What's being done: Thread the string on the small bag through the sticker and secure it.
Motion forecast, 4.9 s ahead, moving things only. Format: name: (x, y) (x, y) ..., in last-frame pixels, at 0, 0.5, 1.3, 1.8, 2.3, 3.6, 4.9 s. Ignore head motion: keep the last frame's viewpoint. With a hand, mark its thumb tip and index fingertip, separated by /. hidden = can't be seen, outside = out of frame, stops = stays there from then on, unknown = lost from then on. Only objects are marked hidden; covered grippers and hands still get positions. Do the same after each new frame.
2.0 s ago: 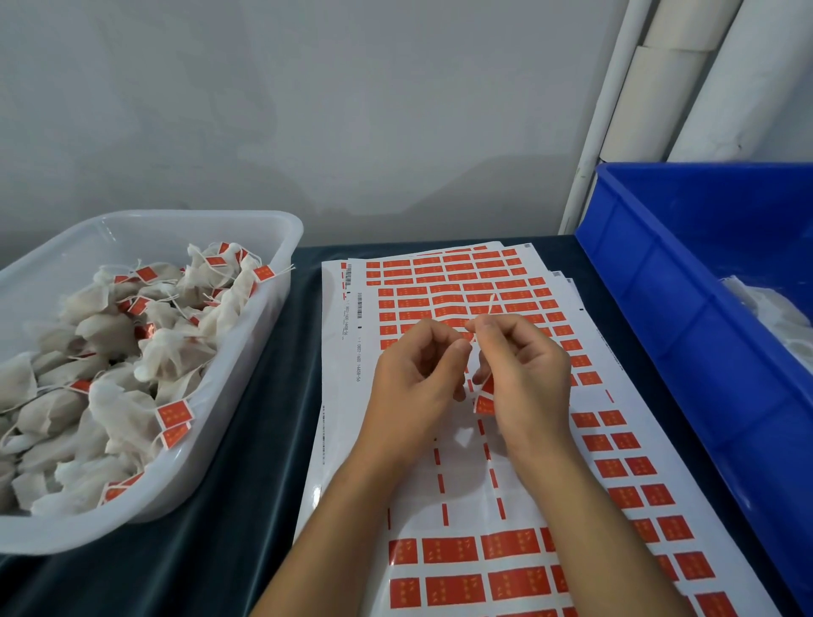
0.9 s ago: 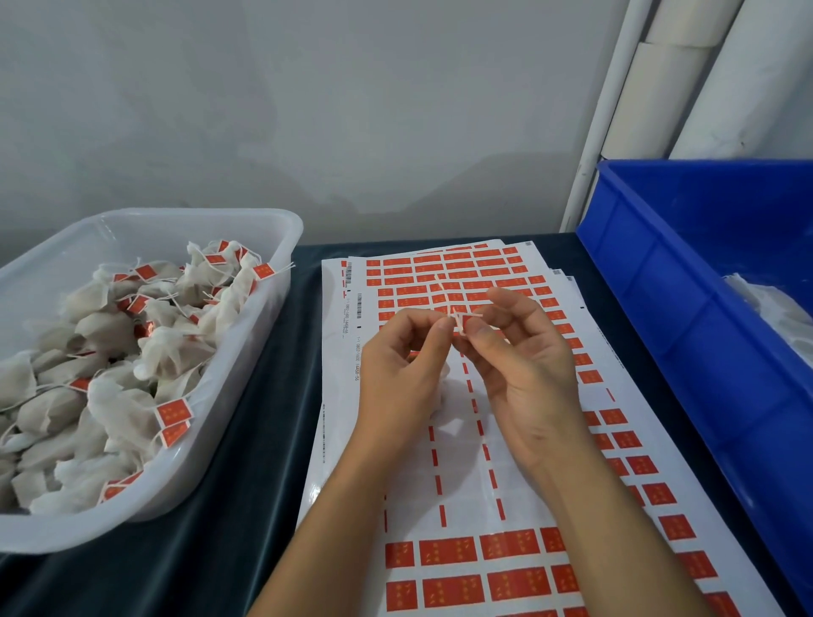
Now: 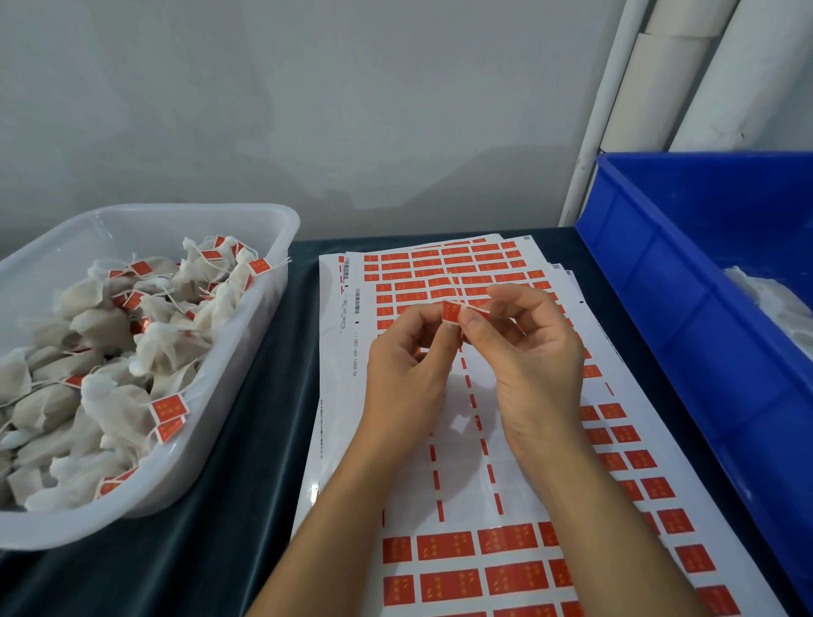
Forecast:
red sticker tag: (452, 313) (450, 311) (464, 305) (484, 363) (495, 356) (451, 311) (448, 313)
left hand: (453, 316)/(465, 313) (450, 315)/(464, 322) (439, 309)/(454, 317) (459, 315)/(471, 324) (477, 331)/(486, 331) (449, 316)/(461, 318) (448, 316)/(460, 321)
right hand: (465, 312)/(487, 293) (465, 309)/(482, 295) (475, 308)/(474, 286) (475, 307)/(463, 304) (499, 295)/(487, 301) (463, 312)/(488, 286) (462, 311)/(487, 286)

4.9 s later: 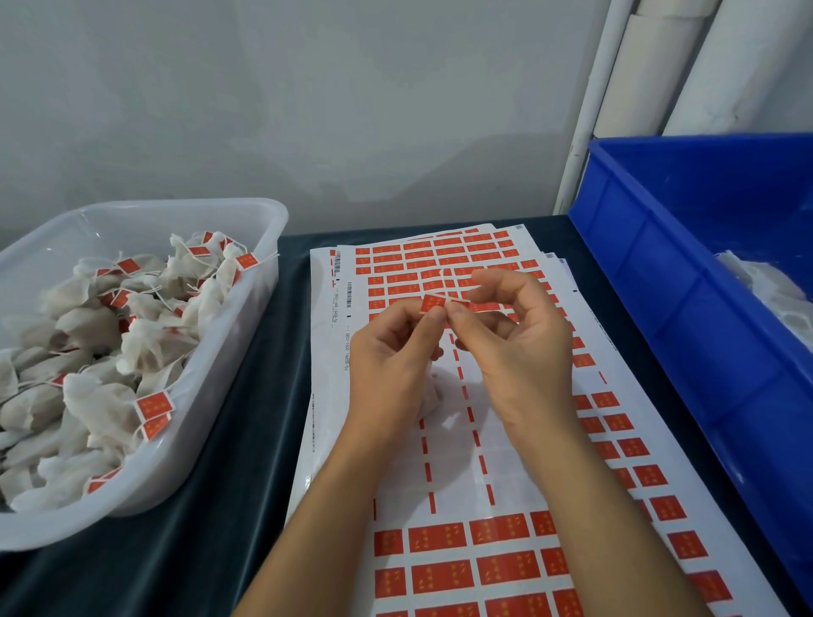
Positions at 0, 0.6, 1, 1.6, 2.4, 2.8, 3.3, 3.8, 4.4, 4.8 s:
small white drawstring bag: (428, 392) (432, 394) (432, 394) (431, 394) (431, 396) (449, 406) hidden hidden hidden hidden
red sticker tag: (437, 304) (452, 322) (449, 318) (450, 318) (443, 305) (460, 303) (470, 296) (465, 307) (446, 304) (442, 304)
left hand: (437, 306)/(450, 311) (451, 312)/(466, 327) (447, 308)/(460, 319) (450, 308)/(461, 320) (439, 310)/(457, 326) (456, 318)/(480, 327) (466, 322)/(451, 318) (460, 311)/(450, 287) (449, 305)/(438, 283) (446, 305)/(437, 285)
right hand: (451, 302)/(476, 276) (473, 289)/(450, 290) (471, 292)/(451, 294) (477, 288)/(458, 292) (466, 294)/(459, 300) (484, 288)/(480, 290) (490, 286)/(482, 291) (485, 287)/(469, 292) (466, 299)/(453, 292) (458, 300)/(465, 269)

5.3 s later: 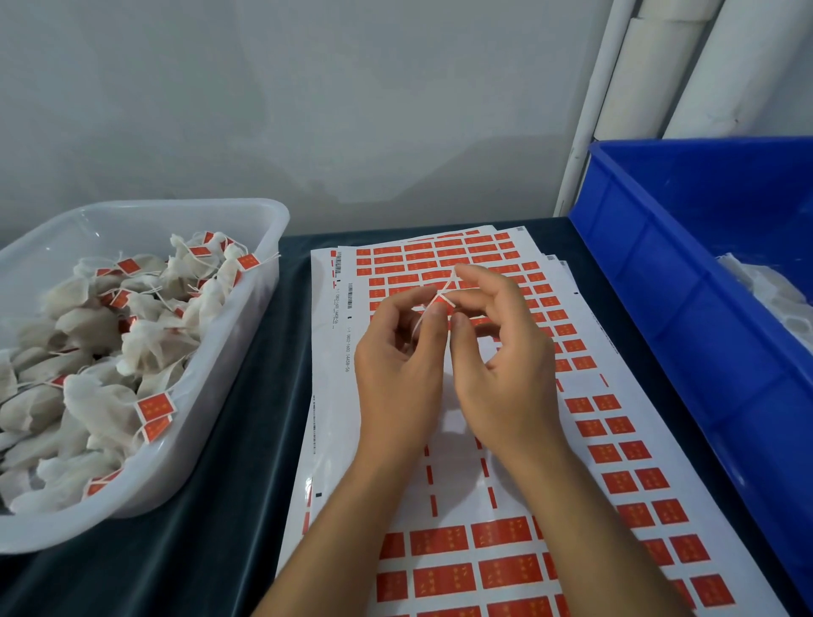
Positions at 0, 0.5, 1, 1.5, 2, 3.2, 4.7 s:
left hand: (434, 301)/(437, 288) (436, 304)/(443, 301) (436, 305)/(460, 304) (435, 308)/(457, 306) (434, 311)/(452, 317) (425, 304)/(447, 307) (425, 302)/(448, 308)
right hand: (449, 310)/(462, 260) (454, 308)/(466, 264) (454, 302)/(469, 275) (455, 303)/(452, 303) (467, 298)/(447, 302) (451, 311)/(444, 291) (454, 310)/(446, 292)

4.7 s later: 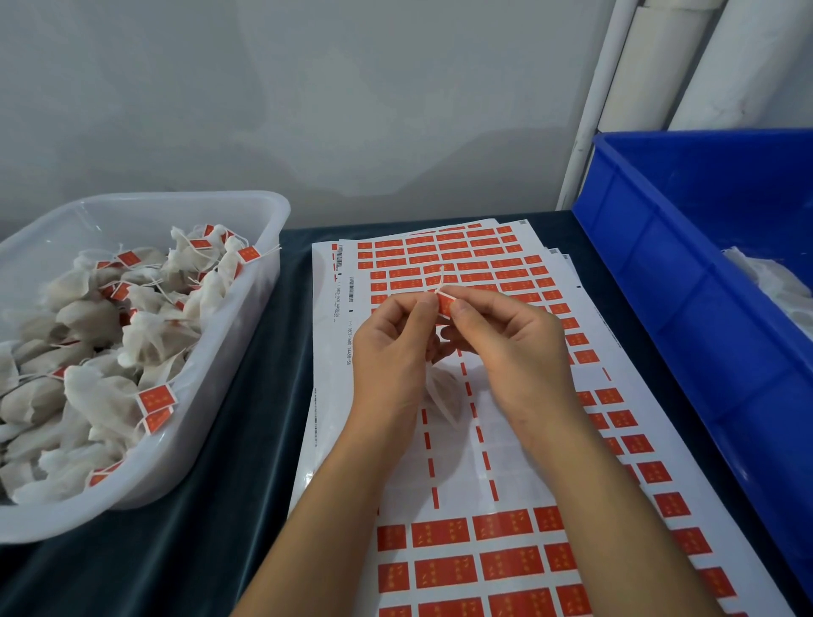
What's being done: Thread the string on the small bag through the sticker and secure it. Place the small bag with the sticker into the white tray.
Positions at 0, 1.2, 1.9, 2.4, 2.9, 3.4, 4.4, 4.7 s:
small white drawstring bag: (442, 392) (452, 398) (448, 401) (443, 401) (442, 398) (441, 397) (270, 293) (198, 282)
red sticker tag: (446, 304) (472, 311) (478, 326) (473, 323) (472, 341) (461, 323) (280, 238) hidden
left hand: (427, 295)/(450, 300) (462, 314)/(467, 318) (463, 309)/(478, 318) (456, 313)/(465, 323) (449, 313)/(457, 322) (450, 312)/(452, 319) (248, 223)/(251, 239) (134, 223)/(150, 232)
right hand: (456, 303)/(448, 285) (481, 288)/(472, 294) (477, 296)/(469, 301) (475, 293)/(464, 300) (465, 301)/(461, 306) (467, 305)/(461, 311) (256, 305)/(275, 187) (162, 297)/(133, 204)

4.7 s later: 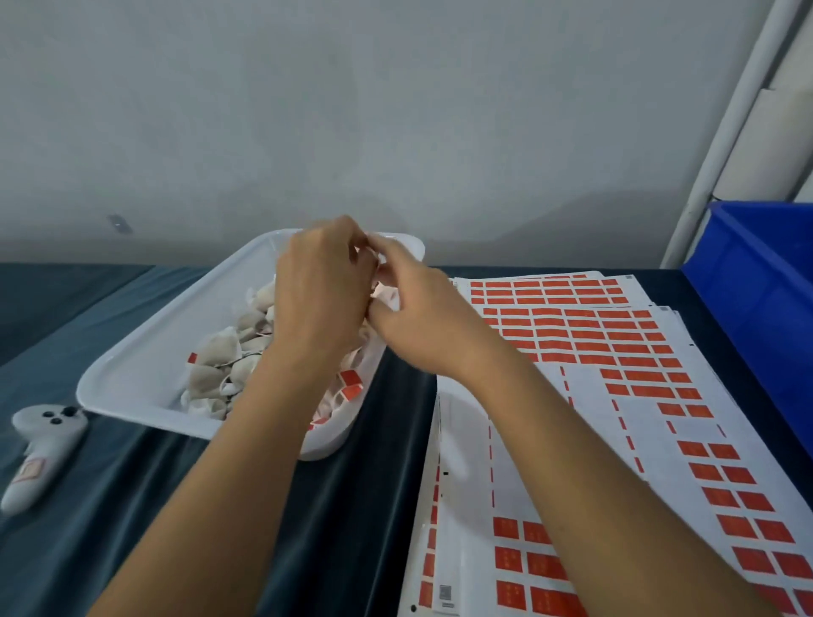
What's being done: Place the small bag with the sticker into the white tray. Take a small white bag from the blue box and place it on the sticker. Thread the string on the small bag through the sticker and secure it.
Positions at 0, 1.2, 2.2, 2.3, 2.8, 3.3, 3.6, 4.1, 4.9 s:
small white drawstring bag: hidden outside hidden hidden outside outside (707, 276) (549, 356) (577, 341)
left hand: (355, 255)/(360, 262) (590, 388)/(601, 373) (600, 402)/(613, 380) (599, 402)/(612, 380) (598, 404)/(609, 382) (598, 403)/(611, 380) (599, 377)/(585, 342) (551, 354)/(557, 365) (594, 370)/(589, 329)
right hand: (371, 306)/(360, 243) (683, 316)/(699, 310) outside outside outside outside (693, 240)/(695, 248) (557, 330)/(551, 336) (565, 351)/(565, 330)

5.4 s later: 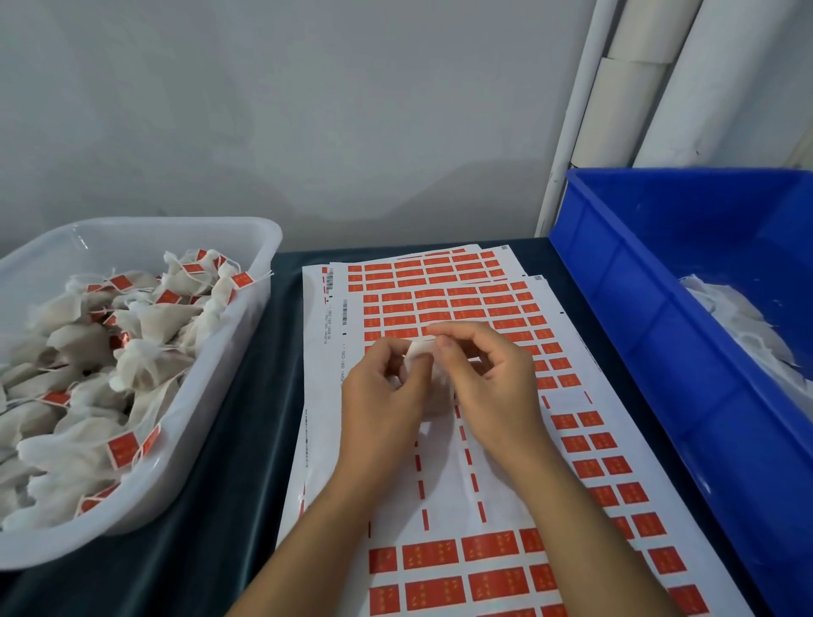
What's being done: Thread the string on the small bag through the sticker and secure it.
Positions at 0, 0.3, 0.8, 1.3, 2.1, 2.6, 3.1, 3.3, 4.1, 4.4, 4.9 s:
small white drawstring bag: (426, 366) (429, 367) (426, 371) (428, 371) (440, 378) (437, 380) (440, 382) (443, 376) (459, 374) (423, 356) (437, 365)
left hand: (425, 349)/(425, 350) (427, 347)/(420, 347) (426, 348)/(423, 346) (429, 347)/(423, 340) (450, 359)/(440, 352) (453, 355)/(453, 364) (460, 359)/(460, 387) (461, 362)/(461, 389) (469, 362)/(473, 395) (422, 342)/(442, 357) (437, 346)/(449, 380)
right hand: (438, 341)/(435, 329) (450, 336)/(450, 324) (454, 333)/(450, 324) (446, 341)/(442, 335) (470, 333)/(459, 327) (467, 329)/(462, 326) (488, 324)/(488, 327) (497, 323)/(500, 326) (546, 305)/(539, 313) (510, 310)/(518, 288) (448, 332)/(457, 337)

